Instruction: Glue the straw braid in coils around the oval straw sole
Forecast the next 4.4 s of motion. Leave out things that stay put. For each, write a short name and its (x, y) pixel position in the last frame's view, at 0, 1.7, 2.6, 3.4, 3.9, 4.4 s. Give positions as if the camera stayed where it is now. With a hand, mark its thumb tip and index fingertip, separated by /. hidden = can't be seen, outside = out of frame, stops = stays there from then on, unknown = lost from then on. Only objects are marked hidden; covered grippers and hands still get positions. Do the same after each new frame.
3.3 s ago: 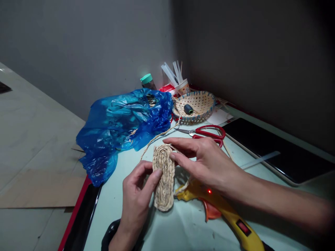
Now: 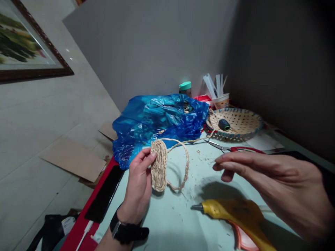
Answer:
oval straw sole with trailing braid: (159, 166) hidden (157, 166) (173, 182) (186, 199) (190, 203)
red-handled scissors: (233, 150) (233, 150) (233, 150) (241, 171) (240, 198) (238, 200)

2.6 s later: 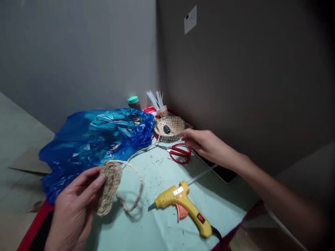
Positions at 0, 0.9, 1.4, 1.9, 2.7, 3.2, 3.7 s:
oval straw sole with trailing braid: (108, 188) (124, 196) (138, 206) (141, 208) (138, 199) (121, 200) (60, 186)
red-handled scissors: (176, 151) (169, 165) (167, 184) (165, 185) (167, 178) (170, 165) (172, 154)
left hand: (112, 174)/(105, 168) (130, 185)/(128, 180) (141, 195)/(140, 188) (143, 200)/(141, 186) (144, 187)/(139, 171) (127, 186)/(128, 188) (49, 176)/(38, 181)
right hand: (185, 142)/(183, 141) (175, 183)/(161, 160) (177, 187)/(161, 184) (176, 194)/(161, 188) (171, 185)/(170, 188) unknown

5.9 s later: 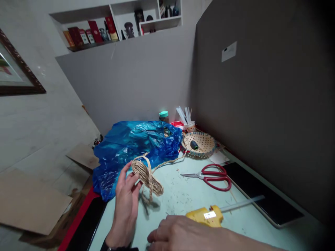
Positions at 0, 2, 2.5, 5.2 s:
oval straw sole with trailing braid: (147, 177) (166, 185) stops
clear drinking bottle: (165, 120) (173, 152) (171, 189) hidden
mint green bottle lid: (164, 114) (163, 118) (166, 167) hidden
right hand: outside (165, 148)/(158, 132) (158, 214)/(161, 177) unknown

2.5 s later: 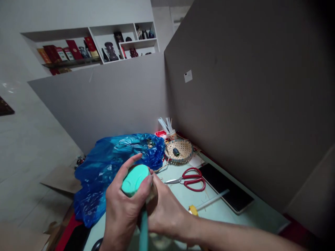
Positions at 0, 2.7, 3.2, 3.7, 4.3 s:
clear drinking bottle: (148, 197) hidden hidden (175, 184) (157, 171)
mint green bottle lid: (136, 180) hidden hidden (127, 169) (146, 155)

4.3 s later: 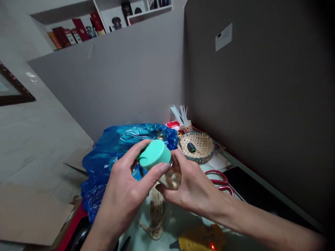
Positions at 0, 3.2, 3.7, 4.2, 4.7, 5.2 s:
clear drinking bottle: (169, 174) (160, 121) (162, 121) stops
mint green bottle lid: (155, 155) (158, 114) (161, 114) stops
right hand: (162, 188)/(166, 168) (157, 121)/(159, 119) (161, 124)/(164, 122) (165, 126)/(167, 123) (169, 151)/(171, 147) (163, 186)/(167, 180)

